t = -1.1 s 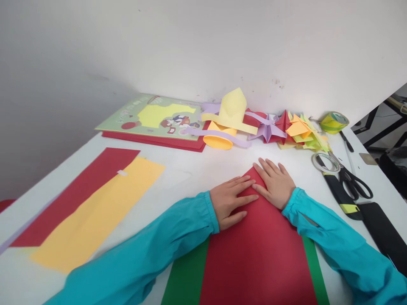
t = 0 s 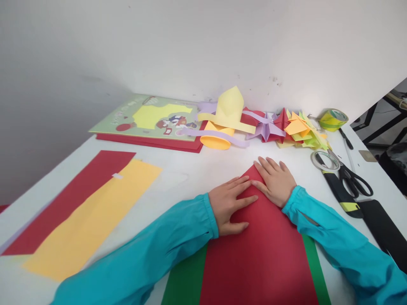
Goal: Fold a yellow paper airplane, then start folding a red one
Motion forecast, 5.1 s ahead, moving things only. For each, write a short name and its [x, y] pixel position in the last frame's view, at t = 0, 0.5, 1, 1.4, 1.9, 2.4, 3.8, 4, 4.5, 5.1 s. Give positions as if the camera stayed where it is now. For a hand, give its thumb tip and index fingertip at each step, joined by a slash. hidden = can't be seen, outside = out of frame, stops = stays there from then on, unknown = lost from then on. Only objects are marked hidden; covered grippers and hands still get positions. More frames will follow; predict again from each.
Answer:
red paper sheet with folded pointed tip: [257, 241] [257, 242] [258, 242] [257, 243] [256, 244] [256, 244] [255, 233] stops
left hand: [246, 225]/[258, 198] [246, 225]/[258, 198] [245, 224]/[260, 197] [245, 223]/[258, 197] [245, 222]/[257, 197] [246, 223]/[258, 197] [248, 214]/[258, 189] stops
right hand: [252, 181]/[254, 162] [249, 185]/[253, 164] [258, 195]/[261, 169] [272, 205]/[271, 179] [290, 219]/[287, 194] [267, 179]/[261, 171] [256, 172]/[255, 158] [258, 173]/[257, 160] [257, 171]/[256, 160] [261, 176]/[259, 163]

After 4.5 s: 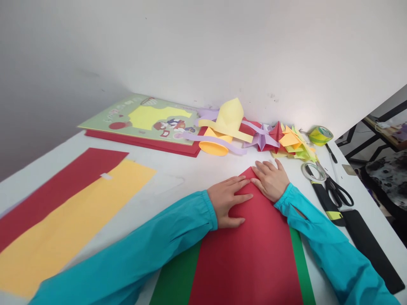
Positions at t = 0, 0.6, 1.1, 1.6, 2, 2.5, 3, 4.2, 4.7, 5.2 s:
left hand: [242, 221]/[253, 197] [242, 221]/[253, 196] [241, 220]/[253, 196] [241, 219]/[252, 196] [241, 219]/[252, 196] [241, 220]/[252, 196] [241, 221]/[253, 196] [239, 190]/[248, 186] [239, 180]/[248, 174] [239, 181]/[248, 173]
right hand: [252, 179]/[251, 168] [255, 184]/[255, 171] [263, 192]/[262, 180] [272, 204]/[271, 190] [280, 214]/[279, 197] [297, 198]/[285, 190] [260, 195]/[248, 191] [253, 200]/[248, 193] stops

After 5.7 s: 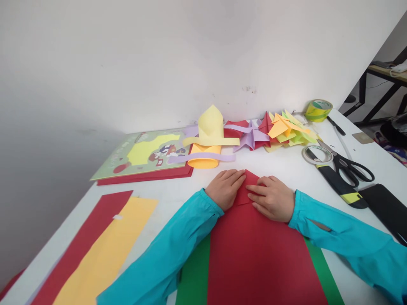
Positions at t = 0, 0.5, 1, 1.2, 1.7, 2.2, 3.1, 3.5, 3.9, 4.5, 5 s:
left hand: [238, 186]/[246, 177] [238, 186]/[246, 178] [235, 186]/[244, 179] [236, 189]/[245, 178] [241, 197]/[245, 177] [241, 197]/[245, 177] [238, 197]/[244, 183] [227, 209]/[236, 194] [229, 210]/[236, 194] [215, 216]/[229, 198] [205, 217]/[222, 201]

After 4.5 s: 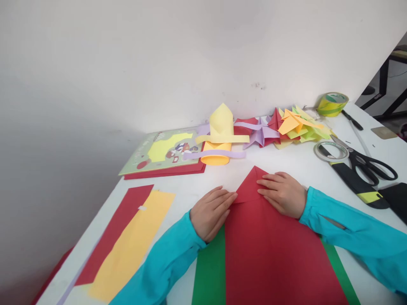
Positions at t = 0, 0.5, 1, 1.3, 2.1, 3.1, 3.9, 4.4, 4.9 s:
left hand: [227, 210]/[240, 193] [218, 210]/[233, 196] [217, 209]/[232, 196] [244, 179]/[255, 174] [249, 178]/[257, 173] [249, 176]/[257, 170] [248, 176]/[255, 168] [250, 177]/[256, 172] [249, 176]/[256, 174]

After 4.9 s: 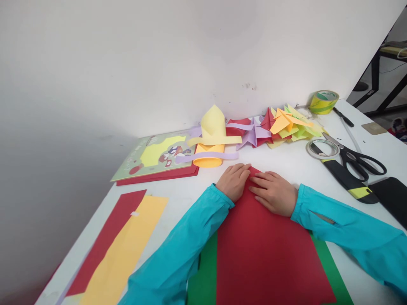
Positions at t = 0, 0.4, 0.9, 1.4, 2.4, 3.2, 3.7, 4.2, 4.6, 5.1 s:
left hand: [243, 177]/[249, 175] [243, 177]/[249, 174] [243, 177]/[249, 174] [245, 177]/[251, 174] [242, 177]/[248, 174] [235, 186]/[240, 185] [241, 177]/[247, 176] [244, 177]/[248, 176] [244, 178]/[247, 177] [239, 178]/[247, 176]

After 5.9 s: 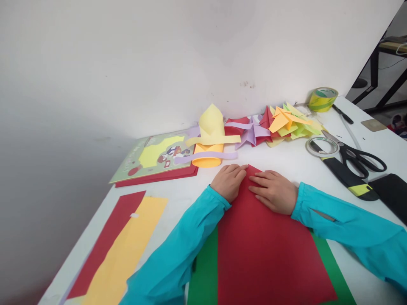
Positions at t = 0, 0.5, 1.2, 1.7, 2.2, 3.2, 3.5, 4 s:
left hand: [239, 178]/[246, 176] [237, 178]/[244, 177] [241, 176]/[247, 173] [240, 178]/[248, 175] [240, 178]/[246, 175] [239, 179]/[245, 179] [235, 180]/[243, 181] [231, 186]/[240, 187]

